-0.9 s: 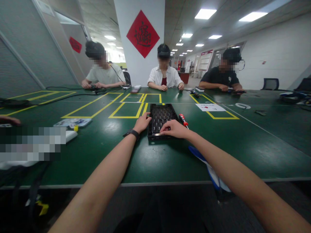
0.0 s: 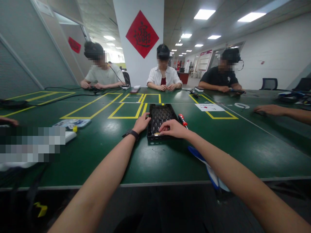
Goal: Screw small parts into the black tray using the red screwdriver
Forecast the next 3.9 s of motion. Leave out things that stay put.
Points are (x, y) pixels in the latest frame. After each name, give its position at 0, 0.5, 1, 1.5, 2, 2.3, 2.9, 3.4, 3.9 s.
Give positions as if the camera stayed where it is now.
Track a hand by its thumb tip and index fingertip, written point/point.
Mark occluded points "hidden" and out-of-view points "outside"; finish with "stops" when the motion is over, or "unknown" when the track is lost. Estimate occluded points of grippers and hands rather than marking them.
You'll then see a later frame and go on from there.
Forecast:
right hand: (161, 135)/(159, 132) (161, 134)/(160, 134) (162, 126)/(163, 130) (164, 116)/(166, 118) (166, 120)/(165, 120) (167, 121)/(166, 120) (158, 127)/(156, 126) (157, 128)/(156, 128) (154, 134)/(154, 134)

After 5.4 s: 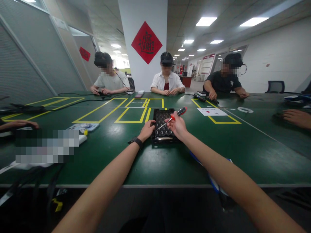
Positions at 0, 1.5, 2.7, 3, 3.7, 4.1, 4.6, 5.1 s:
left hand: (153, 127)/(156, 122) (165, 128)/(163, 131) (165, 133)/(164, 131) stops
right hand: (177, 110)/(172, 116) (168, 117)/(170, 118) (169, 117)/(166, 117) stops

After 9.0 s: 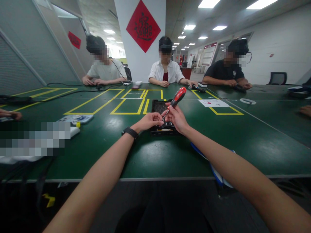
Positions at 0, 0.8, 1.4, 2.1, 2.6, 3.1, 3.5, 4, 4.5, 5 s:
red and black screwdriver: (173, 104) (178, 108) (178, 108) (184, 109) (183, 109) (184, 109) (186, 108) (186, 108) (185, 109) (179, 103)
left hand: (164, 123)/(163, 121) (157, 113)/(161, 112) (158, 114)/(161, 113) (162, 117)/(162, 116) (161, 116)/(162, 115) (163, 118)/(164, 118) stops
right hand: (170, 106)/(167, 104) (172, 108)/(173, 106) (173, 107)/(173, 107) (185, 103)/(182, 105) (182, 103)/(180, 106) (184, 103)/(181, 105) (186, 102)/(184, 105) (186, 103)/(184, 106) (185, 103)/(184, 106) (172, 104)/(173, 103)

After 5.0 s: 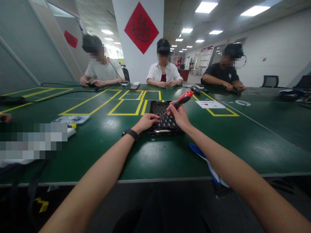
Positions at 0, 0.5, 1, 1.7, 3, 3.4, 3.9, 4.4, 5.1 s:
left hand: (159, 121)/(161, 119) (161, 121)/(162, 118) (160, 121)/(162, 118) (161, 121)/(162, 119) (162, 113)/(166, 125) (163, 114)/(166, 126) (164, 116)/(166, 124) (166, 126)/(167, 126) (164, 125)/(168, 125)
right hand: (170, 105)/(171, 104) (168, 108)/(167, 108) (171, 106)/(169, 108) (172, 105)/(171, 107) (173, 105)/(174, 110) stops

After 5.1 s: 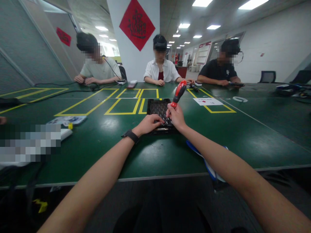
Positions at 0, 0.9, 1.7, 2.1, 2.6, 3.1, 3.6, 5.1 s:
left hand: (162, 123)/(165, 123) (164, 126)/(165, 124) (169, 117)/(167, 119) (169, 120)/(166, 119) (169, 119)/(166, 119) (170, 118)/(166, 118) (170, 119)/(166, 119) (163, 125)/(165, 123)
right hand: (169, 103)/(170, 108) (170, 103)/(170, 108) (170, 102)/(170, 106) (174, 100)/(170, 102) (176, 99)/(171, 102) stops

